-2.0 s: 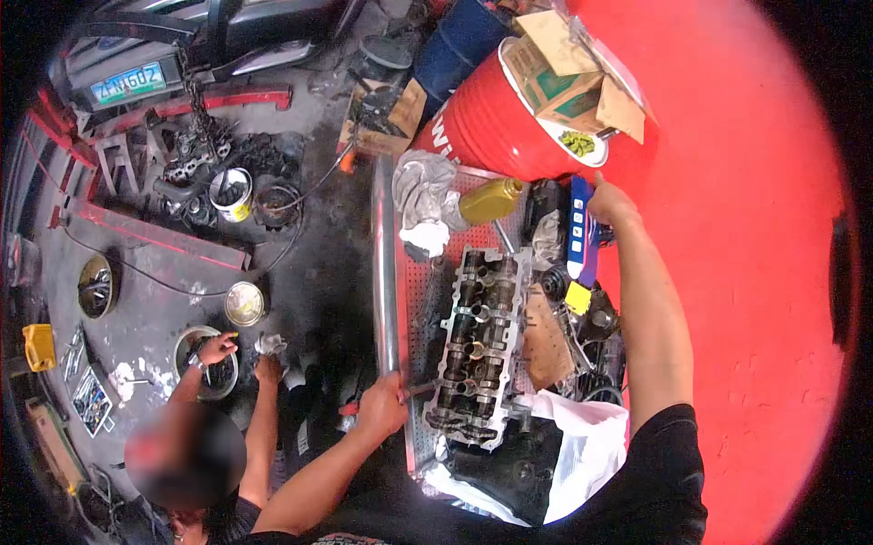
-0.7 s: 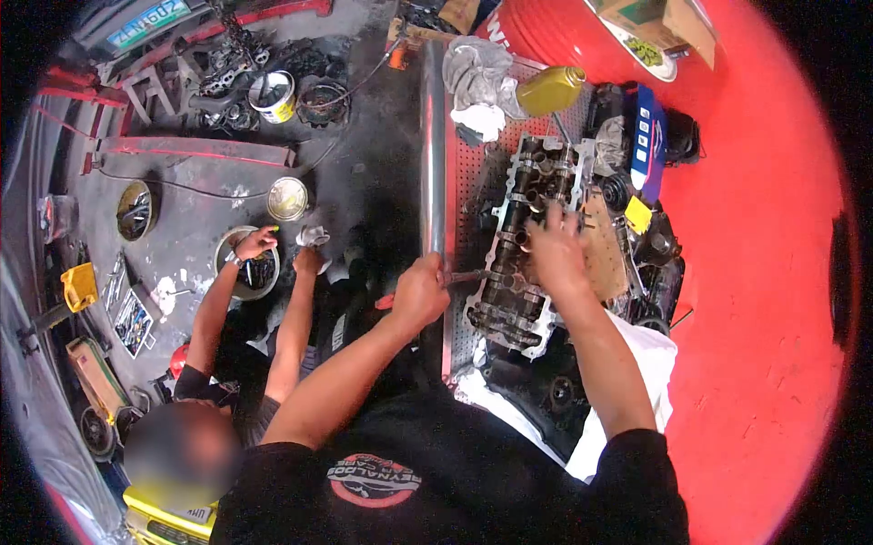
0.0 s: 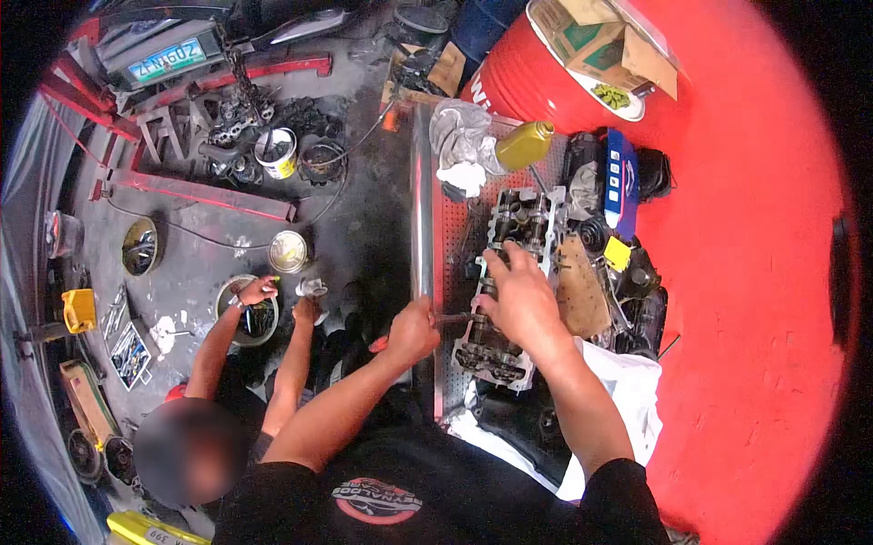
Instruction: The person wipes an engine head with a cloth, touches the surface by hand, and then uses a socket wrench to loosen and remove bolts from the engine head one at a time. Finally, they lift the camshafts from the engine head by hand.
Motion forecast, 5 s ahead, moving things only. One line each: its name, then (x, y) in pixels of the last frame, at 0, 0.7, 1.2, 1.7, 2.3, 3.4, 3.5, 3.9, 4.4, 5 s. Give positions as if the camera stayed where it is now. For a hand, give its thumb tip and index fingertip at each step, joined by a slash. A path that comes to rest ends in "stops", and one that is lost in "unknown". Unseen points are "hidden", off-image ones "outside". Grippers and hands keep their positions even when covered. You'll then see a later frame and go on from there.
socket wrench with red handle: (426, 324) (404, 301) (419, 270) (390, 298) (377, 285) (442, 311) (442, 318) (437, 273) (435, 244) (433, 280)
metal engine cylinder head: (513, 286) (508, 267) (513, 268) (511, 271) (511, 271) (524, 286) (523, 282) (524, 288) (527, 296) (535, 293)
left hand: (428, 324)/(427, 316) (413, 295)/(412, 296) (420, 249)/(444, 251) (389, 278)/(418, 277) (376, 266)/(406, 268) (452, 301)/(474, 301) (451, 304)/(473, 304) (439, 258)/(467, 258) (435, 231)/(458, 227) (437, 267)/(444, 270)
right hand: (488, 298)/(494, 252) (604, 230)/(588, 243) (588, 205)/(565, 226) (634, 209)/(591, 207) (631, 226)/(597, 237) (566, 222)/(563, 239) (563, 213)/(560, 231) (564, 216)/(558, 231) (569, 225)/(560, 233) (583, 229)/(581, 223)

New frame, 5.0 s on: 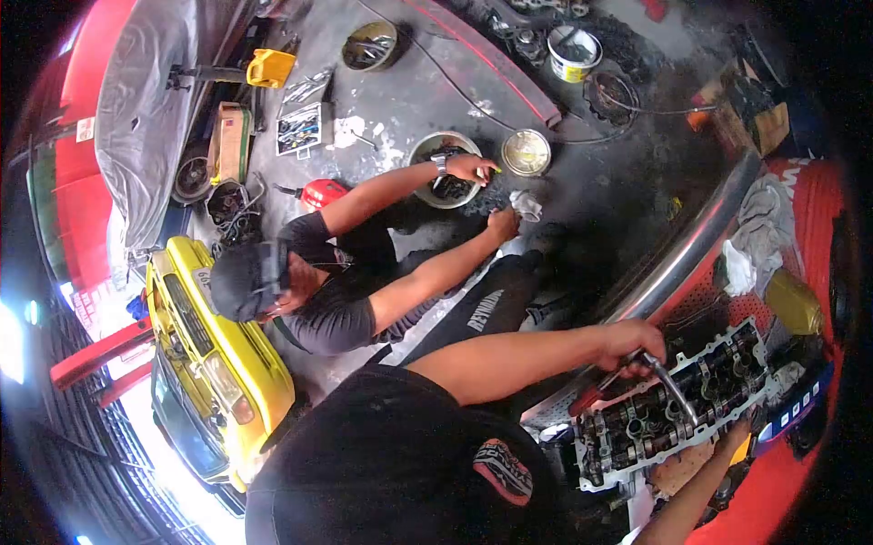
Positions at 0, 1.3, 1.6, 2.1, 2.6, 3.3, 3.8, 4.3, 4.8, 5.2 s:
socket wrench with red handle: (644, 360) (552, 425) (573, 426) (558, 418) (565, 406) (563, 390) (542, 388) (607, 369) (624, 367) (615, 371)
left hand: (660, 354)/(660, 362) (549, 441)/(562, 429) (574, 441)/(583, 441) (566, 431)/(575, 418) (567, 409)/(577, 410) (561, 398)/(574, 390) (568, 392)/(570, 383) (610, 376)/(620, 370) (618, 382)/(630, 385) (621, 371)/(618, 365)
right hand: (749, 413)/(752, 405) (552, 420)/(570, 418) (578, 422)/(593, 425) (582, 420)/(583, 421) (581, 404)/(584, 402) (576, 388)/(580, 388) (574, 382)/(577, 382) (614, 366)/(621, 367) stops

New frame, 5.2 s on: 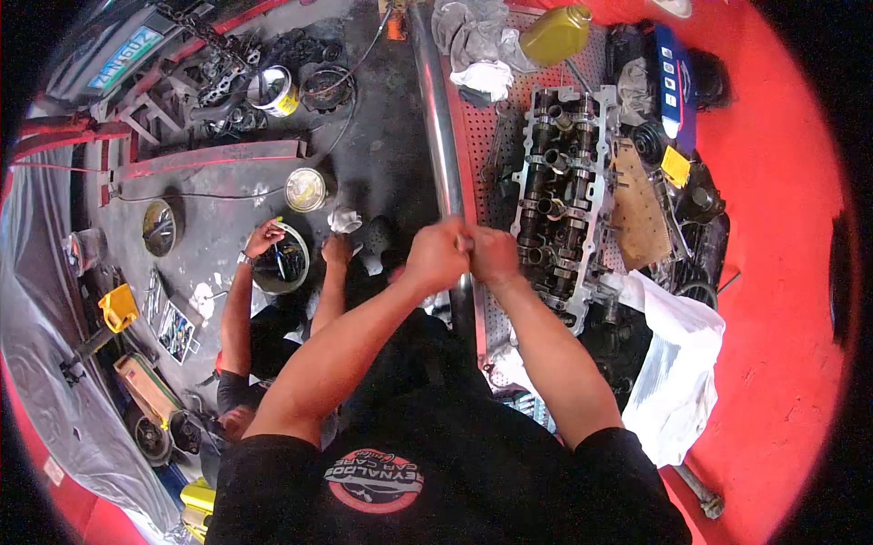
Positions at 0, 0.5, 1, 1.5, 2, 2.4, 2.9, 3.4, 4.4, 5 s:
socket wrench with red handle: (462, 245) (455, 264) (465, 253) (462, 256) (449, 266) (464, 211) (458, 201) (450, 204) (451, 197) (472, 200)
left hand: (460, 241)/(454, 240) (462, 273)/(459, 255) (471, 266)/(473, 260) (468, 265)/(476, 251) (466, 270)/(456, 255) (470, 223)/(462, 208) (462, 209)/(464, 195) (465, 198)/(463, 185) stops
right hand: (458, 242)/(469, 240) (457, 260)/(464, 251) (477, 253)/(483, 249) (470, 258)/(483, 251) (468, 253)/(469, 245) (610, 203)/(617, 190) (609, 161)/(599, 142) (476, 208)/(470, 173) (463, 190)/(469, 183) (456, 200)/(455, 191)

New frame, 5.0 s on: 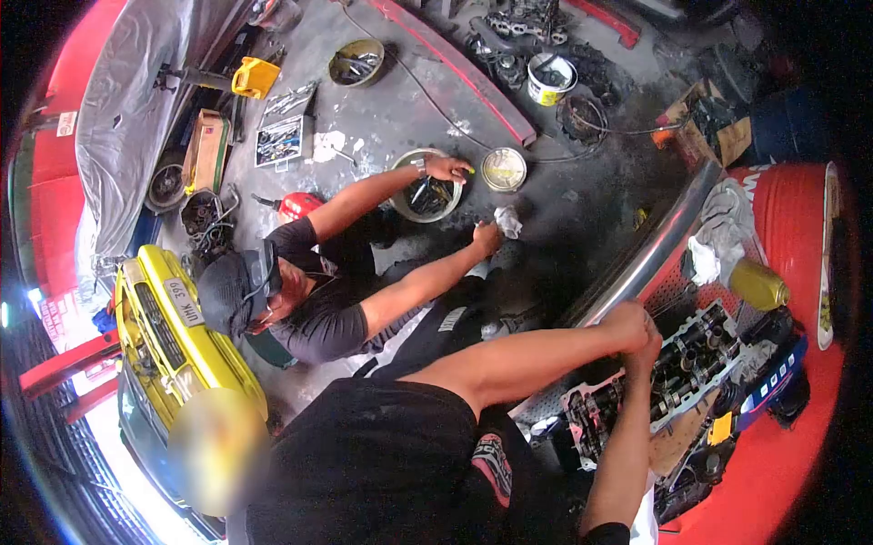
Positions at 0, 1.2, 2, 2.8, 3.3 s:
socket wrench with red handle: (637, 334) (648, 331) (642, 335) (630, 334) (653, 363)
left hand: (639, 332)/(638, 321) (645, 344)/(655, 342) (646, 342)/(653, 336) (630, 339)/(636, 330) (648, 365)/(651, 357)
right hand: (630, 323)/(632, 315) (645, 345)/(653, 344) (637, 331)/(646, 333) (632, 342)/(642, 336) (680, 395)/(694, 406)

